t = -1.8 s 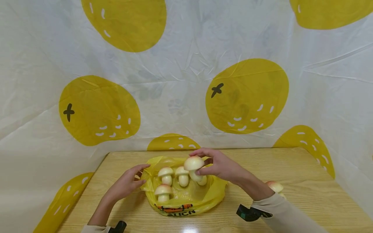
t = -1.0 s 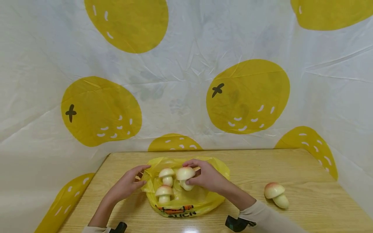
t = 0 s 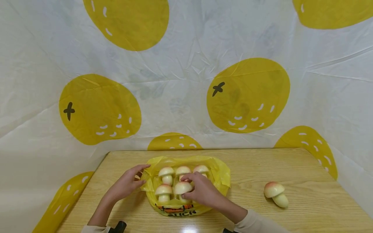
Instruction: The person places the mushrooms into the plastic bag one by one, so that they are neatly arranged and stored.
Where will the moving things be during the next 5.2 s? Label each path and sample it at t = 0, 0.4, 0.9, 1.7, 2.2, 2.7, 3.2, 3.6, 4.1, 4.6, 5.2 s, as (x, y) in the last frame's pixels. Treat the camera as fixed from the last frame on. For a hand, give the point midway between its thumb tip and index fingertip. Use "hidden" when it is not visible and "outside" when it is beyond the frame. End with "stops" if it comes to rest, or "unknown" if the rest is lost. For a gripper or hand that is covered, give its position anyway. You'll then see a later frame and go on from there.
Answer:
right hand: (184, 191) (186, 193) (188, 194) (188, 193) (190, 191) (212, 178) (237, 177) (254, 181) (267, 182) (272, 185) (275, 188)

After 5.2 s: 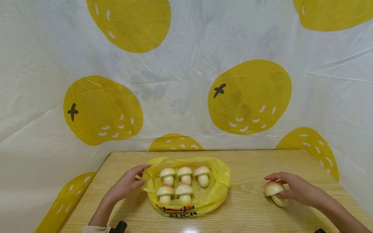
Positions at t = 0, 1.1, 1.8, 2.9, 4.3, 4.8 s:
cream mushroom with reddish cap: (276, 192) (265, 183) (240, 165) (200, 172) (202, 188) (204, 191)
right hand: (276, 189) (265, 180) (240, 163) (201, 171) (202, 187) (205, 191)

